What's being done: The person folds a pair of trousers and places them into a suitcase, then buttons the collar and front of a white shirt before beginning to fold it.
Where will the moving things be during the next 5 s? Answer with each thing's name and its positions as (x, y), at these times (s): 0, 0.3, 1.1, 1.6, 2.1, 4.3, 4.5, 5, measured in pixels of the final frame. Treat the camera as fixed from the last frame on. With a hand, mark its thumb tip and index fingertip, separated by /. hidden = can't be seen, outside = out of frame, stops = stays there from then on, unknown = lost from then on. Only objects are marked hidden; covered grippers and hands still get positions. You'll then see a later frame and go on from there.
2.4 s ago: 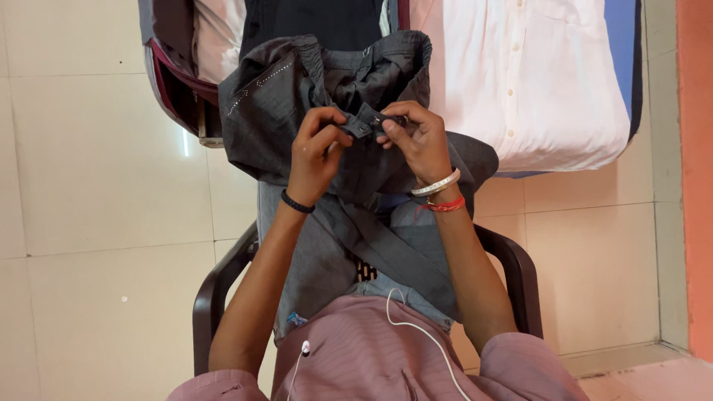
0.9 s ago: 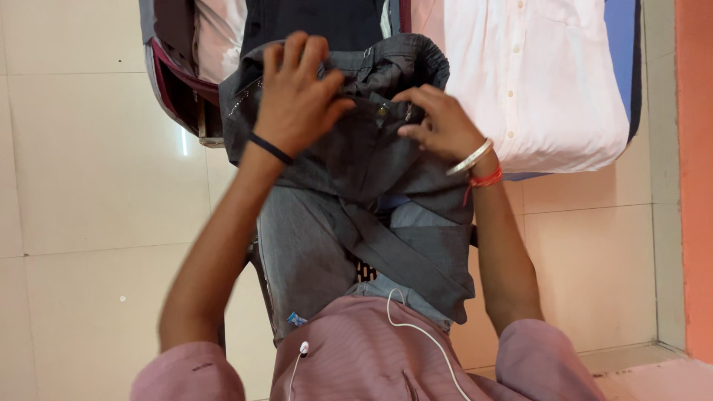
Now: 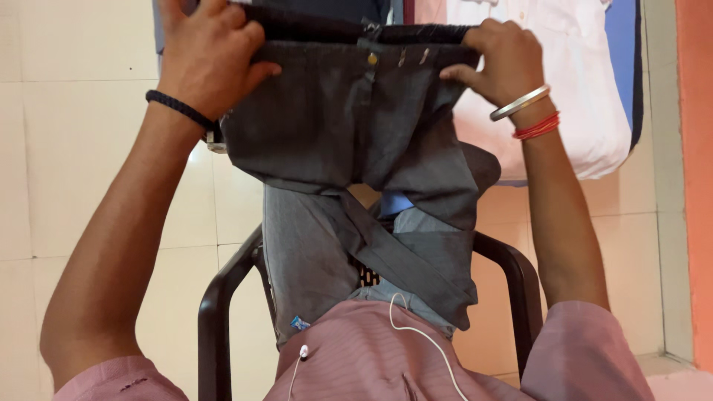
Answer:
dark grey trousers: (365, 167) (364, 146) (355, 153) (358, 153) (364, 150) (341, 124) (344, 125) (346, 110)
left hand: (271, 67)/(247, 40) outside (248, 57)/(237, 41) (209, 34)/(192, 23) (353, 55)/(401, 17) outside (153, 42)/(140, 20) (211, 101)/(191, 82)
right hand: (445, 75)/(470, 52) outside (458, 38)/outside (427, 17)/outside (431, 85)/(429, 72) (673, 49)/(675, 39) (585, 96)/(590, 96) (411, 284)/(413, 250)

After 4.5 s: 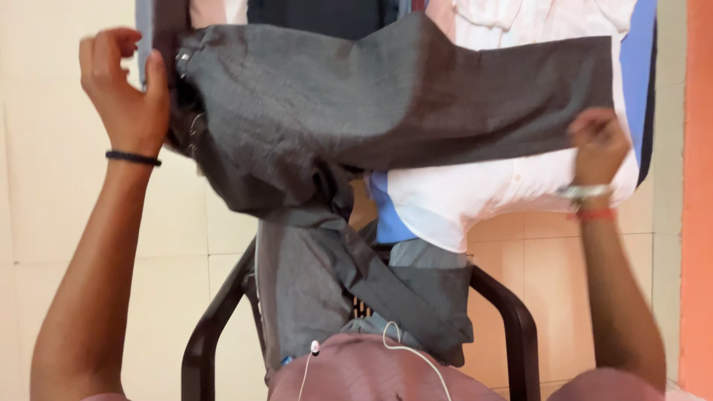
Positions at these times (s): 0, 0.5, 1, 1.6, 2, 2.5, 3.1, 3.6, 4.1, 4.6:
dark grey trousers: (340, 150) (343, 135) (351, 141) (370, 138) (379, 144) (363, 137) (370, 142) stops
left hand: (152, 67)/(140, 47) (208, 122)/(188, 104) (151, 118)/(130, 131) (171, 138)/(160, 119) (219, 112)/(201, 107) (156, 144)/(145, 146) (165, 158)/(160, 164) (209, 189)/(203, 173) (184, 224)/(150, 200) (359, 170)/(371, 153)
right hand: (580, 128)/(584, 128) (403, 310)/(406, 274) (482, 252)/(486, 252) (547, 233)/(535, 210) (574, 223)/(568, 207) (612, 199)/(608, 190) (663, 196)/(677, 182) (635, 188)/(630, 177) (666, 192)/(654, 189) (673, 234)/(677, 215)

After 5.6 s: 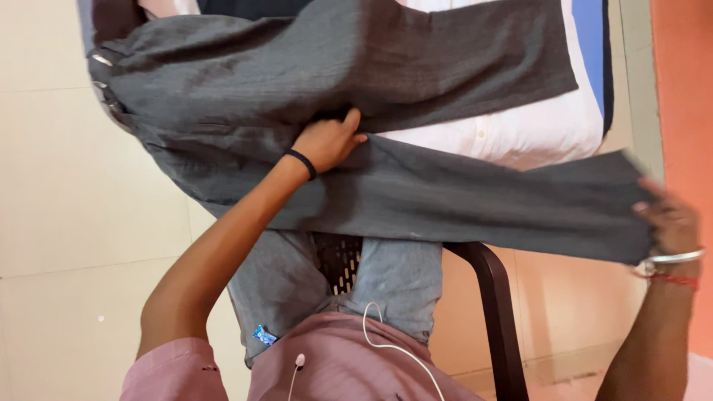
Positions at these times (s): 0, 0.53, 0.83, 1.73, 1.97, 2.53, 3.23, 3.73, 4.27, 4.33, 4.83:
dark grey trousers: (356, 125) (364, 116) (355, 117) (337, 118) (334, 131) (345, 150) (347, 141) (348, 142) (348, 141) (350, 144) (365, 187)
left hand: (362, 138)/(353, 120) (365, 138)/(374, 125) (341, 158)/(345, 150) (147, 192)/(131, 173) (119, 245)/(102, 219) (162, 265)/(128, 241) (199, 64)/(182, 45) (193, 57)/(171, 47) (118, 63)/(78, 54) (113, 72)/(70, 59) (170, 279)/(178, 263)
right hand: (629, 206)/(638, 182) (657, 168)/(680, 134) (588, 162)/(612, 123) (613, 129)/(615, 110) (596, 125)/(600, 107) (565, 147)/(567, 113) outside (439, 60)/(428, 43) (608, 44)/(604, 32) (624, 45)/(616, 34) (586, 179)/(585, 162)

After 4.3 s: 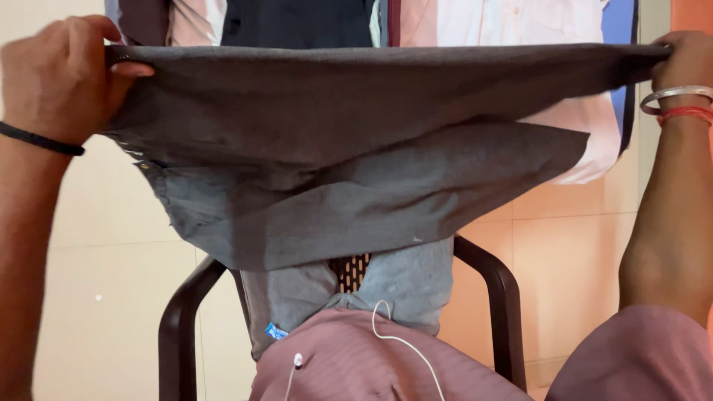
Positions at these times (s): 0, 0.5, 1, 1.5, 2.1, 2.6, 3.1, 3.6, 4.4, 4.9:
dark grey trousers: (373, 150) (386, 194) (380, 205) (379, 209) (379, 206) (395, 193) (396, 182) (387, 183) (368, 185) (359, 191)
left hand: (145, 73)/(103, 59) (191, 279)/(199, 264) (196, 234)/(203, 240) (230, 199)/(249, 207) (152, 199)/(167, 200) (141, 188)/(140, 198) (205, 180)/(202, 180) (216, 198)/(203, 192) (154, 190)/(144, 191) (147, 189)/(137, 190)
right hand: (659, 60)/(652, 48) (607, 195)/(608, 178) (554, 214)/(548, 191) (580, 167)/(565, 168) (606, 164)/(596, 165) (689, 124)/(688, 118) (667, 81)/(675, 71) (382, 186)/(382, 142) (592, 158)/(585, 163) (583, 165)/(576, 170)

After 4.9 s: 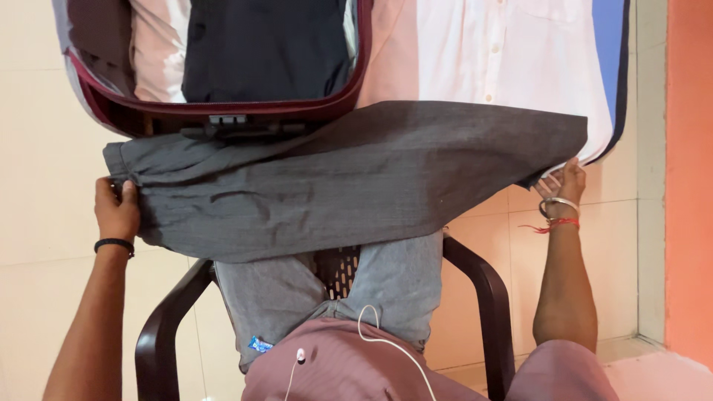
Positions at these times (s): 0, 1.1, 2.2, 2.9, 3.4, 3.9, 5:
dark grey trousers: (351, 180) (346, 170) (323, 174) (340, 174) (332, 172) (316, 178) (318, 178)
left hand: (130, 181)/(120, 182) (420, 165)/(426, 131) (370, 154)/(364, 131) (353, 170)/(334, 143) (371, 167)/(372, 156) (377, 147)/(377, 154) (378, 195)/(350, 169)
right hand: (578, 150)/(571, 155) (583, 167)/(575, 162) (587, 139)/(573, 125) (560, 150)/(561, 150) (537, 128)/(540, 118) (493, 144)/(489, 138) (454, 132)/(448, 122)

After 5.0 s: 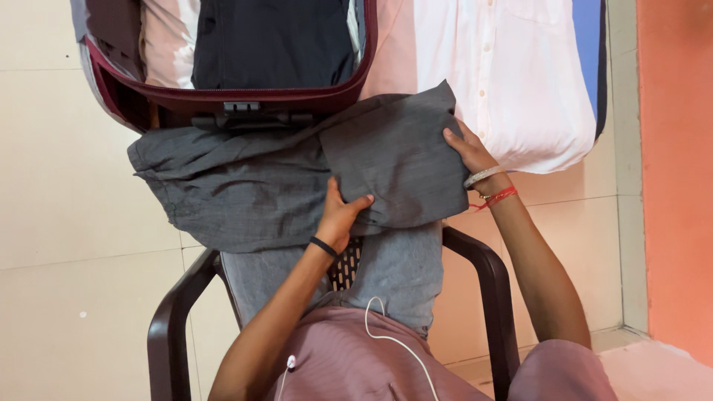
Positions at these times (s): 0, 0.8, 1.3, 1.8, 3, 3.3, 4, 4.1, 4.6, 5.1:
dark grey trousers: (312, 178) (303, 179) (303, 178) (313, 179) (361, 187) (357, 187) (354, 194) (354, 195) (337, 207) (277, 200)
left hand: (372, 194)/(344, 168) (336, 194)/(317, 171) (339, 164)/(337, 175) (346, 159)/(339, 159) (370, 127)/(365, 108) (384, 127)/(379, 108) (388, 192)/(392, 170) (393, 192)/(391, 170) (409, 211)/(424, 206) (325, 193)/(322, 205)
right hand: (445, 132)/(439, 122) (446, 129)/(460, 111) (439, 151)/(442, 140) (458, 158)/(460, 150) (517, 182)/(523, 162) (513, 185)/(520, 164) (511, 189)/(518, 164) (512, 188)/(518, 164) (461, 210)/(455, 179) (303, 275)/(296, 225)

